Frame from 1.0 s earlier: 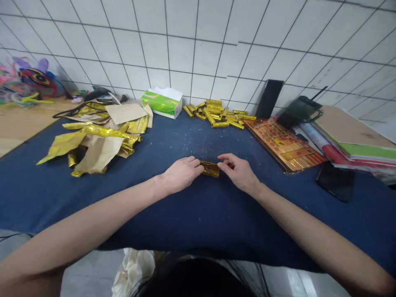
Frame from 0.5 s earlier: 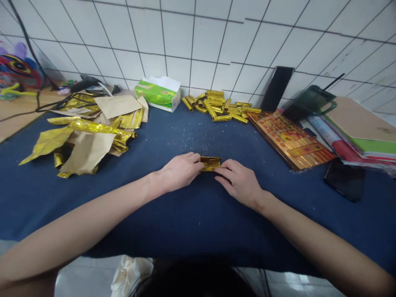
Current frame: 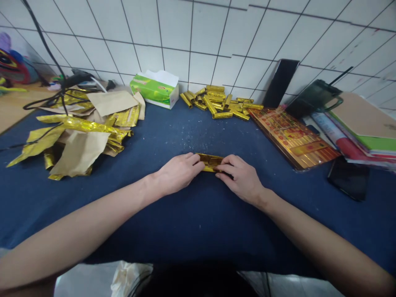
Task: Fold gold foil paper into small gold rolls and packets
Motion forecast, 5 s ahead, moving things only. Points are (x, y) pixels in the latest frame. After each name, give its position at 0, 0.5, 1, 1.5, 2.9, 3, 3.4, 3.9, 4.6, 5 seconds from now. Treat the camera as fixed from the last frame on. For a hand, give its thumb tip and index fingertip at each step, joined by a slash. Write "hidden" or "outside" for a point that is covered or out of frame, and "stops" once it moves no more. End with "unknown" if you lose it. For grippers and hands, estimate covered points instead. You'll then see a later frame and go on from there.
small folded gold foil paper: (210, 163) (208, 168) (211, 173) (210, 168) (212, 169) (212, 169) (212, 170) (213, 172) (212, 170) (210, 169)
left hand: (199, 170)/(198, 171) (196, 168)/(195, 170) (200, 167)/(208, 167) (201, 175)/(198, 178) (203, 171)/(199, 175) (205, 173)/(200, 175) (207, 175)/(205, 177) (204, 172)/(204, 172) (203, 174)/(200, 178) (199, 177)/(199, 179)
right hand: (218, 173)/(215, 171) (214, 185)/(212, 187) (225, 171)/(214, 170) (218, 177)/(215, 174) (222, 173)/(218, 177) (222, 173)/(218, 177) (218, 177)/(217, 178) (218, 178)/(216, 179) (218, 180)/(215, 178) (218, 179)/(214, 178)

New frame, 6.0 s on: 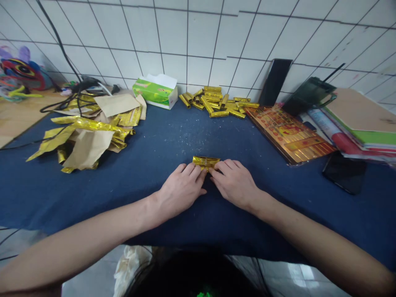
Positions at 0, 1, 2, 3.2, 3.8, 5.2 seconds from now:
small folded gold foil paper: (206, 163) (206, 163) (214, 166) (213, 169) (206, 165) (203, 171)
left hand: (205, 189)/(205, 170) (205, 188)/(202, 175) (206, 173)/(204, 170) (207, 167)/(204, 168) (201, 162)/(205, 158) (200, 169)/(202, 167)
right hand: (215, 176)/(213, 174) (214, 181)/(215, 172) (229, 158)/(222, 156) (221, 174)/(206, 170) (219, 167)/(211, 167) (209, 170)/(209, 175)

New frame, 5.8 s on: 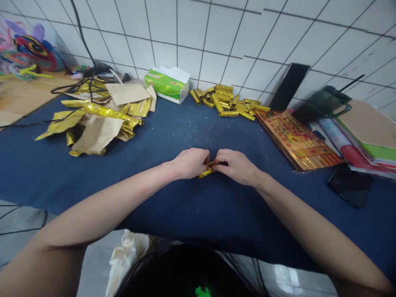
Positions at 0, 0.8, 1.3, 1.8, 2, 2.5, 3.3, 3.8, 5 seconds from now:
small folded gold foil paper: (208, 170) (209, 169) (216, 159) (216, 158) (217, 158) (217, 155) (217, 156) (217, 154) (216, 150)
left hand: (206, 166)/(206, 166) (207, 165)/(206, 166) (210, 157)/(210, 159) (211, 154)/(214, 156) (212, 154)/(215, 155) (213, 150)/(211, 156) (213, 149)/(210, 157) (212, 149)/(214, 153) (211, 146)/(210, 143)
right hand: (213, 167)/(213, 170) (214, 166)/(214, 160) (215, 161)/(221, 162) (216, 157)/(219, 162) (216, 158)/(219, 163) (219, 154)/(220, 160) (222, 152)/(220, 162) (222, 154)/(218, 154) (223, 154)/(219, 148)

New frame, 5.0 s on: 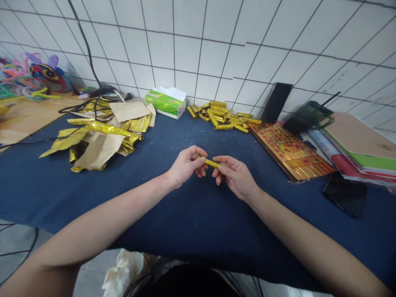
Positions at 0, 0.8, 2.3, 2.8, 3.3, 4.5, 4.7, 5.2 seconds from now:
left hand: (207, 159)/(206, 157) (207, 160)/(205, 160) (211, 167)/(208, 170) (209, 161)/(208, 168) (204, 157)/(204, 165) (205, 163)/(205, 163) stops
right hand: (218, 167)/(215, 161) (213, 166)/(212, 172) (212, 168)/(212, 176) (213, 167)/(214, 176) (214, 166)/(212, 170) (213, 168)/(210, 173) (212, 168)/(210, 171) (211, 168)/(212, 177)

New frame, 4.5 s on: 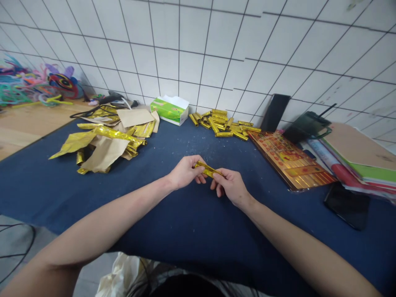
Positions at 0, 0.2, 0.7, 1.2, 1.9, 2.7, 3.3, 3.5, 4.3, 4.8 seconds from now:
left hand: (205, 168)/(206, 169) (206, 169)/(206, 170) (207, 168)/(206, 170) (207, 167)/(206, 169) (205, 173)/(207, 170) (206, 167)/(205, 167) (217, 174)/(209, 176) (209, 165)/(202, 166) (205, 156)/(198, 165) (207, 163)/(199, 169)
right hand: (213, 174)/(210, 179) (212, 174)/(210, 177) (211, 173)/(212, 182) (212, 172)/(215, 185) (213, 179)/(206, 172) (209, 177)/(212, 192) (210, 176)/(212, 189) (211, 176)/(214, 190) (210, 173)/(215, 189) (211, 175)/(215, 193)

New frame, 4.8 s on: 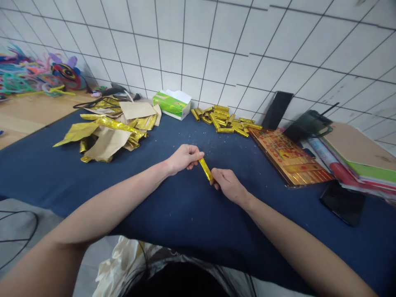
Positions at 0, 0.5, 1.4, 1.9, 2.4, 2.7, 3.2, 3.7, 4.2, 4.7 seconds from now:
small folded gold foil paper: (206, 169) (209, 170) (208, 176) (208, 168) (211, 162) (211, 164) (208, 170) (208, 167) (205, 176) (208, 176)
left hand: (207, 156)/(199, 162) (208, 158)/(203, 165) (205, 166)/(206, 168) (207, 161)/(204, 166) (177, 136)/(183, 143) (199, 142)/(199, 154) (205, 160)/(204, 166) (206, 161)/(205, 165) (206, 173)/(199, 181) (207, 174)/(202, 181)
right hand: (211, 168)/(214, 186) (207, 169)/(212, 185) (209, 170)/(211, 183) (209, 173)/(214, 184) (213, 166)/(218, 180) (212, 169)/(216, 181) (206, 174)/(215, 183) (211, 169)/(215, 182) (207, 178)/(215, 188) (211, 174)/(216, 188)

